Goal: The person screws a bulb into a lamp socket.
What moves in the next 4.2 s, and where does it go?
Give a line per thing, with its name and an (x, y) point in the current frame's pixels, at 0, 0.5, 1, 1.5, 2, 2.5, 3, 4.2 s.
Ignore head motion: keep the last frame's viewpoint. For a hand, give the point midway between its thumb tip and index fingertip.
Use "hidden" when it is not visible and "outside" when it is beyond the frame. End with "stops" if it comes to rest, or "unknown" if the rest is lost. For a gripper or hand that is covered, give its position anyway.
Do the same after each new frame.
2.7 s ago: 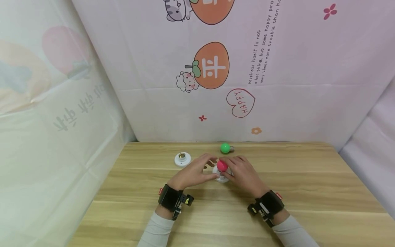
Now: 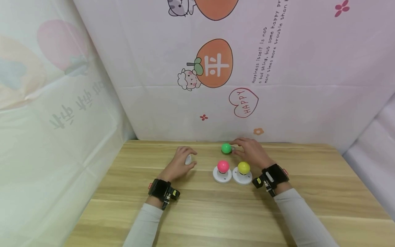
green light bulb: (227, 148) (227, 148) (227, 148) (229, 150) (233, 152) (236, 152) (240, 152) (247, 151)
left hand: (200, 159) (199, 159) (198, 159) (197, 159) (195, 159) stops
right hand: (235, 149) (234, 150) (233, 150) (233, 151) (237, 152) (239, 152) (242, 153) (248, 152)

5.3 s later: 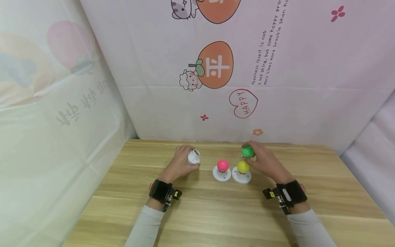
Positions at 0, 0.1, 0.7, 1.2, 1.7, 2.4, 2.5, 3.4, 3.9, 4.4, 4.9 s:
green light bulb: (248, 152) (247, 152) (244, 156) (240, 158) (239, 160) (239, 160) (238, 160) (233, 162) stops
white lamp socket: (194, 157) (195, 157) (200, 157) (205, 159) (211, 159) (216, 161) (215, 161) (217, 166) stops
left hand: (201, 158) (202, 158) (209, 158) (214, 161) (219, 161) (225, 164) (225, 164) (227, 168) stops
right hand: (248, 154) (247, 155) (245, 158) (242, 160) (239, 162) (240, 162) (239, 162) (235, 164) stops

